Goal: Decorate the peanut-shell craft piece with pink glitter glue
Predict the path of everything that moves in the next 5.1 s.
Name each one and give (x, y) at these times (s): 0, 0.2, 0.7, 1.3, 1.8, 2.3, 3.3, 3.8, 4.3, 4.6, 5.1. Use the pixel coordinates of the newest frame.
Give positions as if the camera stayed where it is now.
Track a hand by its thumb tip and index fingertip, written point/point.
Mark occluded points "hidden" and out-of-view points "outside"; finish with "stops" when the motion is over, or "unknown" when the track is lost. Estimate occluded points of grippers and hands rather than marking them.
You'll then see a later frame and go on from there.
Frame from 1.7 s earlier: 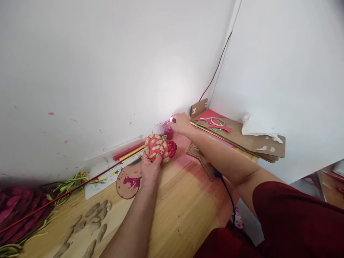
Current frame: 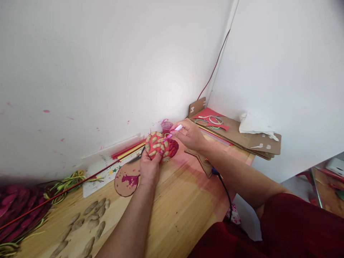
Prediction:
pink and white brush pen: (174, 132) (176, 130) (174, 131) (175, 131) (175, 132) (176, 131) (175, 133) (174, 137) (174, 137) (173, 139) (173, 145)
right hand: (171, 131)/(171, 131) (173, 129)/(173, 129) (172, 129)/(172, 130) (174, 129)/(173, 129) (173, 130)/(173, 131) (173, 129)/(173, 130) (171, 132)/(172, 133) (171, 136)/(172, 138) (171, 136)/(172, 137) (171, 139)/(172, 139) (169, 145)/(170, 144)

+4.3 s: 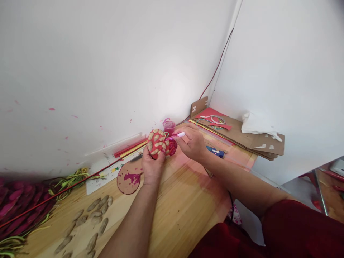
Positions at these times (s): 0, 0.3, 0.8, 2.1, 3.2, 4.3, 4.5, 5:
pink and white brush pen: (176, 136) (174, 139) (174, 144) (175, 144) (178, 139) (198, 147) (218, 163) (249, 215)
right hand: (172, 135)/(173, 137) (173, 138)/(173, 139) (170, 144)/(172, 144) (171, 146)/(172, 146) (175, 139)/(175, 140) (197, 144)/(197, 144) (223, 155)/(217, 157) (256, 205)/(244, 203)

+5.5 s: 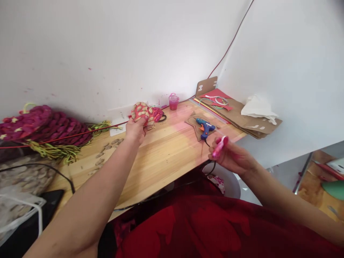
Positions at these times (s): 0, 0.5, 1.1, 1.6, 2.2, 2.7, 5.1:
red gourd-shaped peanut-shell craft piece: (146, 114) (139, 115) (142, 113) (139, 115) (147, 115) (151, 120) (150, 123)
pink and white brush pen: (220, 147) (215, 122) (211, 111) (211, 128) (217, 131) (218, 122) (175, 93)
black glue gun power cord: (175, 188) (157, 173) (157, 167) (162, 169) (162, 167) (158, 165) (158, 165)
left hand: (149, 115)/(142, 113) (143, 117)/(136, 114) (147, 115)/(139, 112) (146, 118)/(137, 115) (151, 119)/(142, 114) (154, 122)/(148, 118) (152, 126)/(146, 121)
right hand: (223, 137)/(216, 141) (219, 114)/(218, 120) (218, 104)/(216, 113) (216, 120)/(217, 129) (221, 124)/(221, 131) (221, 116)/(219, 122) (174, 87)/(175, 91)

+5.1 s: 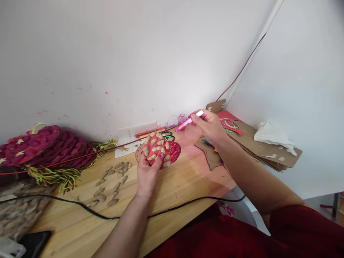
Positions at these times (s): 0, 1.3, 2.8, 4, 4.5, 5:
pink and white brush pen: (190, 120) (191, 140) (188, 145) (186, 147) (189, 143) (191, 139)
left hand: (163, 153)/(156, 145) (169, 155)/(160, 147) (167, 154)/(159, 148) (168, 160)/(157, 147) (169, 157)/(159, 147) (167, 156)/(159, 147)
right hand: (190, 115)/(189, 118) (191, 138)/(190, 138) (187, 144)/(187, 145) (184, 147)/(185, 148) (188, 143)/(188, 143) (191, 139)/(189, 139)

